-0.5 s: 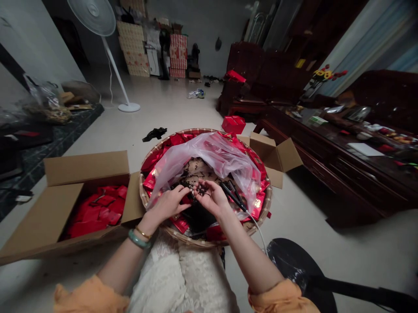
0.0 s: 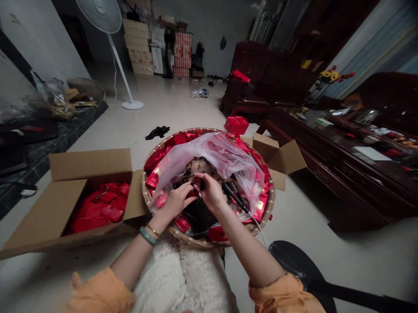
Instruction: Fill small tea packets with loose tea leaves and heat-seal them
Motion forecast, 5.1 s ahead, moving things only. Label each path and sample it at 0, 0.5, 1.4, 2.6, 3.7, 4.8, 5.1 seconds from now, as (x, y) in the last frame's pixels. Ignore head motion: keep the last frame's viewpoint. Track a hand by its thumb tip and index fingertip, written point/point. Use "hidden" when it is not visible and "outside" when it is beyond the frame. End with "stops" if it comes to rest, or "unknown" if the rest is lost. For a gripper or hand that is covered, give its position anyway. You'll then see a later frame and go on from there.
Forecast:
left hand: (194, 197)/(196, 189) (192, 196)/(195, 187) (192, 198)/(194, 187) (193, 199)/(195, 188) (193, 202)/(198, 191) (193, 200)/(195, 198) (194, 196)/(195, 189)
right hand: (204, 174)/(196, 175) (197, 185)/(191, 185) (204, 190)/(203, 188) (205, 184)/(201, 181) (201, 190)/(197, 186) (200, 193)/(197, 191) (199, 193)/(200, 187)

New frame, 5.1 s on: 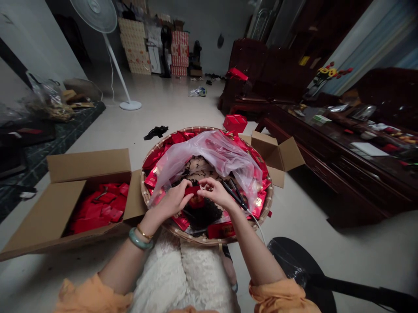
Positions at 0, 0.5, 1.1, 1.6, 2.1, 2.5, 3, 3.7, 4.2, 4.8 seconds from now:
red tea packet with gold label: (194, 195) (192, 208) (196, 214) (197, 214) (194, 200) (197, 198) (194, 199) (194, 198) (203, 186) (209, 193)
left hand: (192, 194)/(193, 187) (195, 187)/(191, 188) (204, 198)/(202, 203) (208, 211)/(205, 207) (203, 203)/(200, 196) (198, 200)/(202, 191) (193, 203)/(188, 203) (191, 200)/(186, 203) (197, 186)/(197, 189) (206, 195)/(205, 200)
right hand: (197, 191)/(198, 185) (194, 191)/(196, 193) (194, 190)/(200, 194) (194, 189)/(204, 197) (202, 192)/(202, 182) (201, 196)/(201, 195) (197, 200)/(200, 198) (194, 202)/(194, 193) (218, 197)/(211, 192) (222, 185)/(209, 183)

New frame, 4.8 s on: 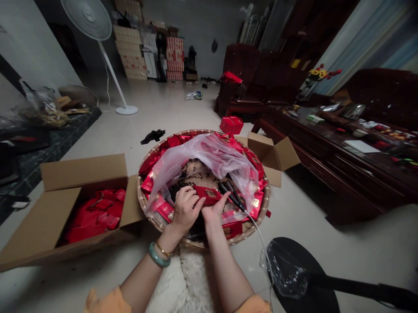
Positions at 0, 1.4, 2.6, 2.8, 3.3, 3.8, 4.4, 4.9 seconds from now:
red tea packet with gold label: (206, 196) (205, 196) (200, 196) (204, 194) (218, 195) (211, 194) (197, 196) (196, 194)
handful of dark tea leaves: hidden hidden (189, 208) (190, 207) (191, 207) (193, 209) (191, 189) (186, 184)
left hand: (203, 198)/(201, 203) (204, 200)/(203, 207) (189, 195)/(191, 193) (186, 196)/(189, 194) (187, 197)/(189, 195) (198, 194)/(199, 197) (190, 193)/(193, 196) (183, 170)/(189, 172)
right hand: (218, 187)/(206, 186) (228, 190)/(214, 188) (201, 200)/(205, 182) (214, 195)/(213, 180) (237, 186)/(225, 185) (231, 188)/(218, 185) (195, 202)/(193, 194) unknown

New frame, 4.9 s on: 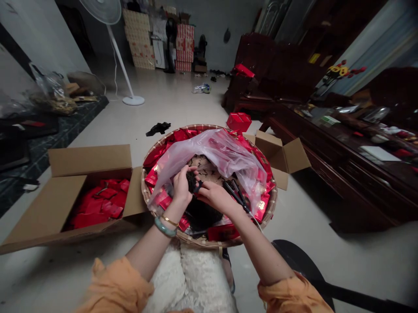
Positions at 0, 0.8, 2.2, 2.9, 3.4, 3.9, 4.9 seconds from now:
red tea packet with gold label: (201, 191) (200, 188) (200, 188) (202, 184) (205, 189) (198, 188) (191, 187)
left hand: (189, 166)/(195, 169) (186, 168)/(194, 163) (202, 196)/(200, 175) (196, 188)/(198, 182) (198, 191)/(202, 188) (192, 189)/(196, 186) (182, 193)/(186, 185)

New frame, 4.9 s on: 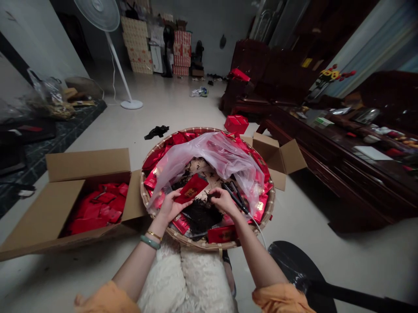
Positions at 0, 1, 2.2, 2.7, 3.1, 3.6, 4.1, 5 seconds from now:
red tea packet with gold label: (191, 189) (193, 192) (183, 188) (185, 188) (190, 190) (190, 191) (189, 191) (188, 199)
left hand: (181, 195)/(185, 187) (183, 198)/(188, 189) (176, 195)/(182, 187) (177, 196)/(183, 188) (180, 198)/(185, 188) (181, 199)/(186, 189) (180, 198)/(185, 188) (180, 205)/(183, 197)
right hand: (212, 199)/(208, 196) (213, 185)/(205, 184) (197, 216)/(194, 207) (207, 205)/(203, 203) (206, 179)/(201, 174) (202, 181)/(194, 176) (203, 178)/(193, 175) (202, 199)/(198, 198)

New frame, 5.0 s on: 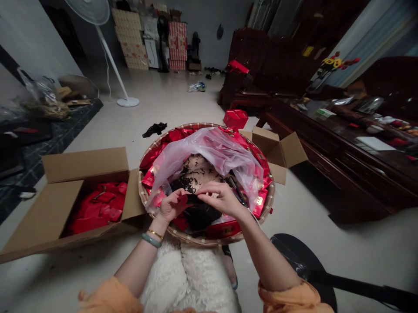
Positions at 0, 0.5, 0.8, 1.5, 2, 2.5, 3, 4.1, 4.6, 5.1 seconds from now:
red tea packet with gold label: (185, 197) (188, 193) (189, 193) (192, 188) (195, 200) (196, 207) (199, 201) (196, 204) (199, 208) (199, 214)
left hand: (177, 203)/(180, 195) (179, 199)/(186, 187) (182, 196)/(187, 189) (183, 189)/(188, 185) (202, 191)/(202, 183) (205, 191)/(203, 189) (202, 189)/(197, 186) (200, 188)/(196, 178) (208, 197)/(208, 196) (206, 196)/(208, 203)
right hand: (199, 197)/(195, 196) (198, 187)/(196, 187) (192, 191)/(195, 195) (202, 183)/(201, 177) (203, 189)/(200, 188) (204, 189)/(197, 181) (206, 188)/(205, 189) (205, 189)/(205, 188) (203, 185)/(202, 188) (198, 189)/(201, 194)

